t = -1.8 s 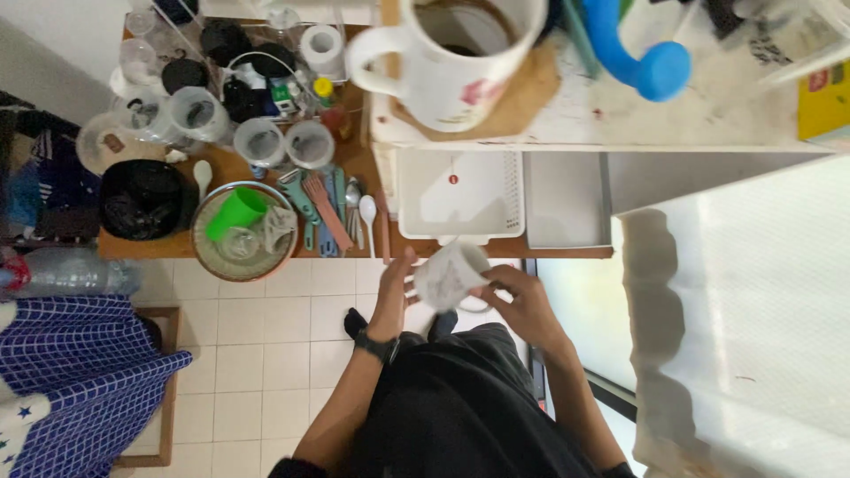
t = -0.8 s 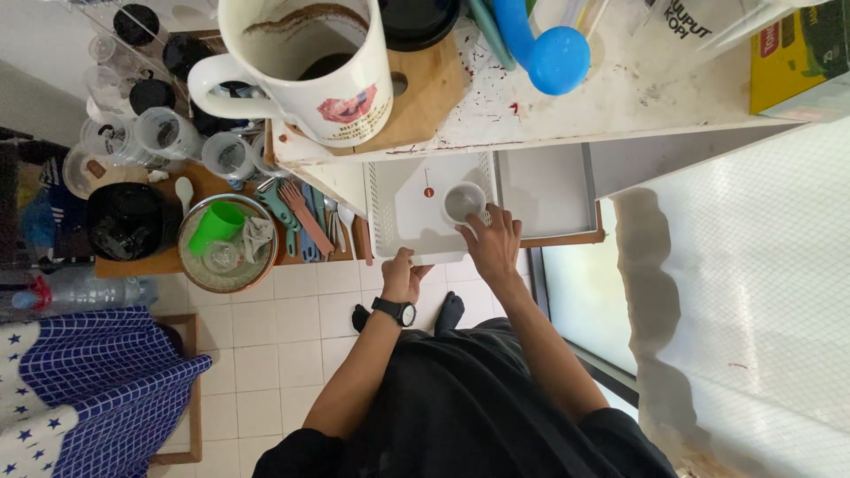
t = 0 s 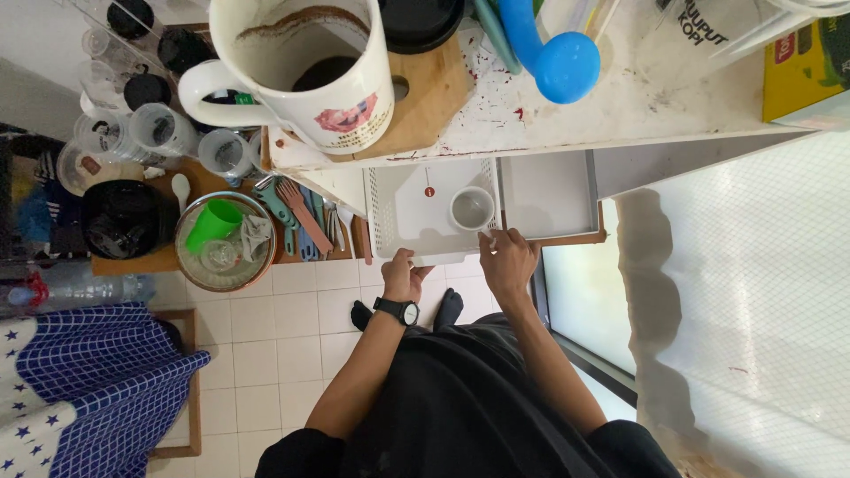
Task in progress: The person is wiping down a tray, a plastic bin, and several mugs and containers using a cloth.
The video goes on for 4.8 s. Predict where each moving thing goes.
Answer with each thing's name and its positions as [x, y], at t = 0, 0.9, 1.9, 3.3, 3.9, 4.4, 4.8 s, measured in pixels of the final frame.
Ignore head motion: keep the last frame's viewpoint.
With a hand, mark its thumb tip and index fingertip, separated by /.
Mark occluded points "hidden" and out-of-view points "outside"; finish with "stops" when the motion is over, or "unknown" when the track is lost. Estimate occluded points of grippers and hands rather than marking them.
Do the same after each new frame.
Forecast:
small white mug: [473, 210] [465, 178] stops
white plastic bin: [432, 208] [433, 203] [424, 183] stops
clear glass with red print: [219, 255] [219, 255] [220, 259] [230, 270] [336, 304] [376, 291] [374, 295]
grey wiping cloth: [254, 236] [254, 236] [258, 237] [223, 256] [341, 285] [381, 288] [376, 297]
left hand: [412, 250]/[410, 255] [411, 215]/[410, 223] [240, 271]/[213, 259] [224, 256]/[227, 252] [326, 261]/[353, 260] [367, 245]/[403, 269] [374, 244]/[404, 263]
right hand: [486, 235]/[489, 235] [472, 248]/[483, 229] [267, 240]/[275, 223] [236, 279]/[226, 275] [345, 266]/[334, 269] [384, 307]/[377, 267] [370, 319]/[373, 315]

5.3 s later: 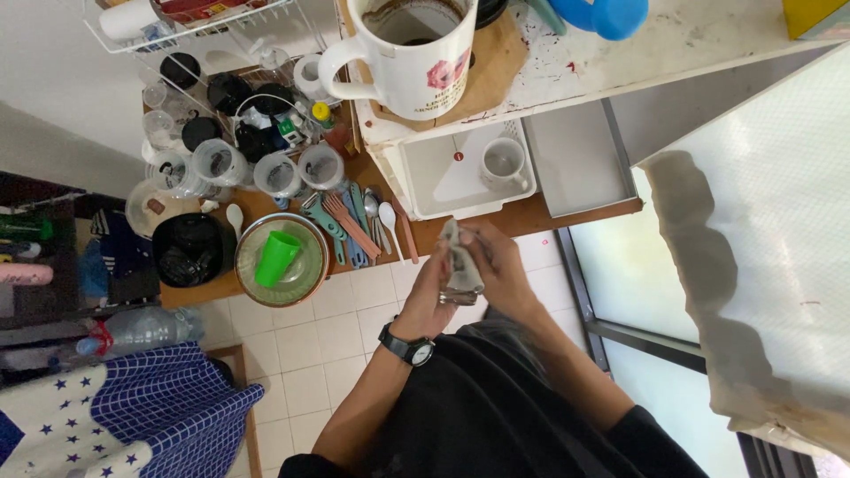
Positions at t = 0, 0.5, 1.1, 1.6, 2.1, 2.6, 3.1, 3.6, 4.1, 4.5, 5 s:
clear glass with red print: [456, 281] [444, 273] [460, 271] [457, 269] [464, 277] [448, 266] [452, 275] [449, 281] [441, 265] [443, 267] [433, 262]
grey wiping cloth: [461, 262] [457, 266] [473, 254] [462, 248] [476, 257] [457, 266] [467, 275] [465, 306] [458, 297] [453, 280] [439, 276]
left hand: [447, 234]/[469, 251] [432, 234]/[455, 247] [456, 232]/[475, 242] [461, 238]/[471, 250] [462, 232]/[478, 254] [437, 234]/[466, 240] [447, 230]/[454, 251] [441, 248]/[444, 249] [440, 248]/[431, 219] [432, 251]/[424, 234] [437, 261]/[412, 226]
right hand: [465, 239]/[453, 229] [466, 249]/[455, 245] [487, 239]/[476, 232] [473, 254]/[459, 229] [484, 237]/[474, 229] [467, 278]/[459, 262] [455, 306]/[452, 286] [456, 325]/[443, 296] [457, 325]/[444, 286] [451, 290]/[450, 298] [432, 318]/[426, 285]

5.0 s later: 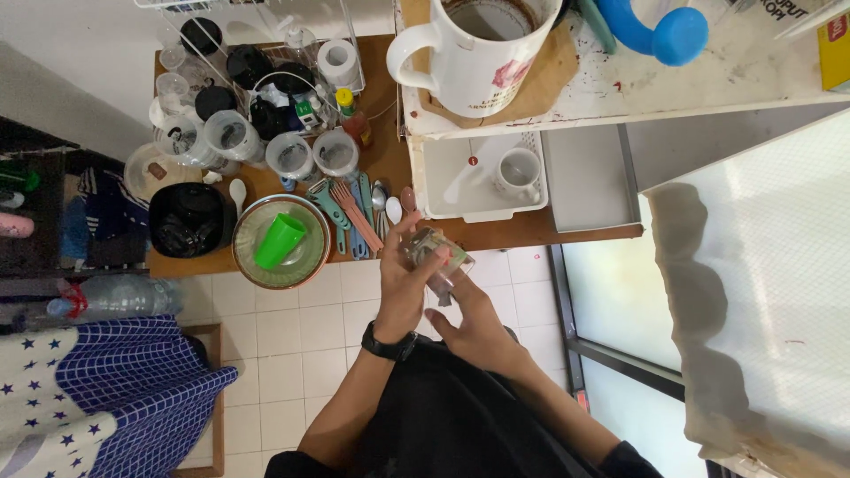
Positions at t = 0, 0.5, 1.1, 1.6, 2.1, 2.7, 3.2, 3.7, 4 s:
clear glass with red print: [438, 255] [436, 256] [417, 267] [406, 277] [397, 273] [405, 296] [351, 283] [289, 312] [286, 320]
grey wiping cloth: [442, 270] [442, 275] [415, 262] [406, 266] [419, 269] [371, 257] [353, 277] [315, 275] [288, 255]
left hand: [443, 254]/[420, 216] [426, 251]/[421, 223] [400, 251]/[406, 220] [387, 252]/[401, 241] [359, 254]/[395, 235] [384, 259]/[409, 263] [306, 271]/[318, 255] [252, 297]/[267, 302] [250, 303]/[266, 308]
right hand: [431, 311]/[429, 277] [437, 298]/[435, 250] [421, 292]/[403, 257] [424, 292]/[409, 288] [416, 282]/[419, 265] [399, 250]/[383, 239] [347, 271]/[343, 264] [311, 254]/[316, 252] [301, 238]/[305, 243]

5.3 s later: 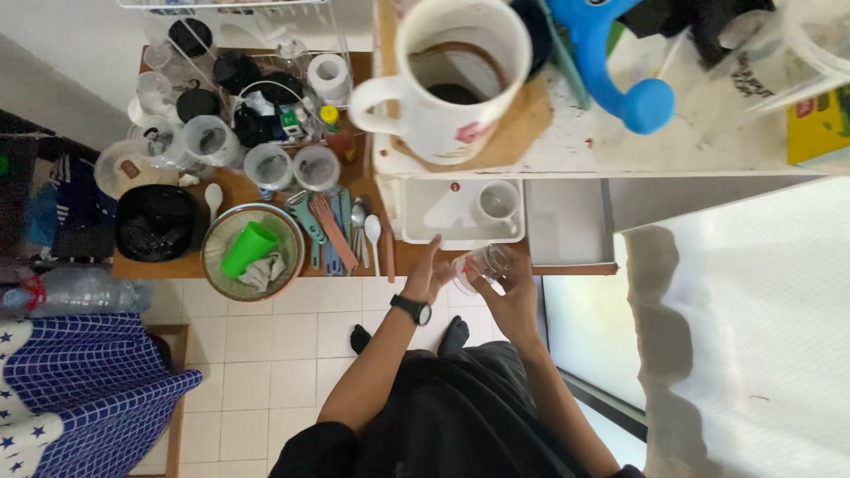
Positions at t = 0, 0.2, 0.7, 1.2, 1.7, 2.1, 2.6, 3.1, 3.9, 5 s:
white plastic bin: [464, 211] [462, 215] [464, 238] [463, 240] [463, 239] [463, 222] [458, 216] stops
clear glass with red print: [481, 267] [498, 258] [458, 218] [456, 231] [460, 228] [458, 199] stops
grey wiping cloth: [263, 271] [263, 271] [263, 271] [263, 271] [263, 271] [263, 271] [263, 271] [263, 271] [258, 266] [317, 277]
green plastic cup: [248, 248] [248, 248] [248, 248] [248, 248] [248, 248] [248, 248] [248, 248] [241, 257] [191, 286] [312, 318]
left hand: [441, 237]/[442, 250] [442, 238]/[440, 242] [442, 284]/[438, 293] [442, 291]/[437, 301] [439, 284]/[433, 294] [440, 247]/[442, 257] [339, 291]/[340, 284] [246, 301]/[252, 296] [185, 274]/[177, 280] [288, 277]/[314, 261]
right hand: [469, 276]/[496, 249] [476, 266]/[510, 241] [453, 231]/[467, 200] [456, 244]/[460, 221] [457, 247]/[469, 219] [462, 292]/[461, 280] [354, 303]/[346, 297] [250, 250]/[259, 241] [259, 278]/[248, 257] [317, 305]/[314, 302]

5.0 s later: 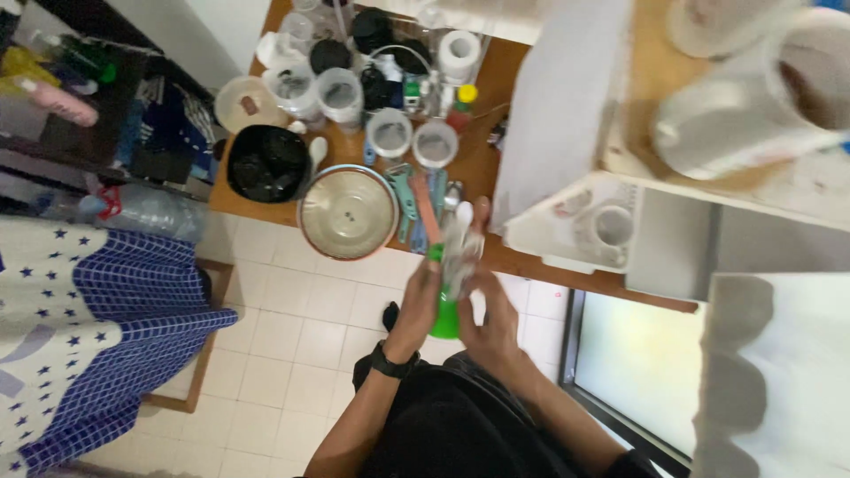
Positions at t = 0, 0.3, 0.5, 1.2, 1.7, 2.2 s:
grey wiping cloth: [460, 259] [584, 280] [602, 310] [637, 331] [630, 302] [624, 336]
green plastic cup: [444, 299] [559, 342] [593, 365] [624, 378] [597, 365] [610, 333]
left hand: [438, 254]/[448, 241] [565, 302]/[575, 298] [605, 309]/[609, 322] [664, 326]/[661, 319] [627, 300]/[623, 315] [624, 323]/[609, 279]
right hand: [462, 289]/[462, 285] [622, 292]/[622, 284] [624, 339]/[621, 335] [617, 392]/[622, 362] [643, 362]/[644, 336] [601, 372]/[671, 339]

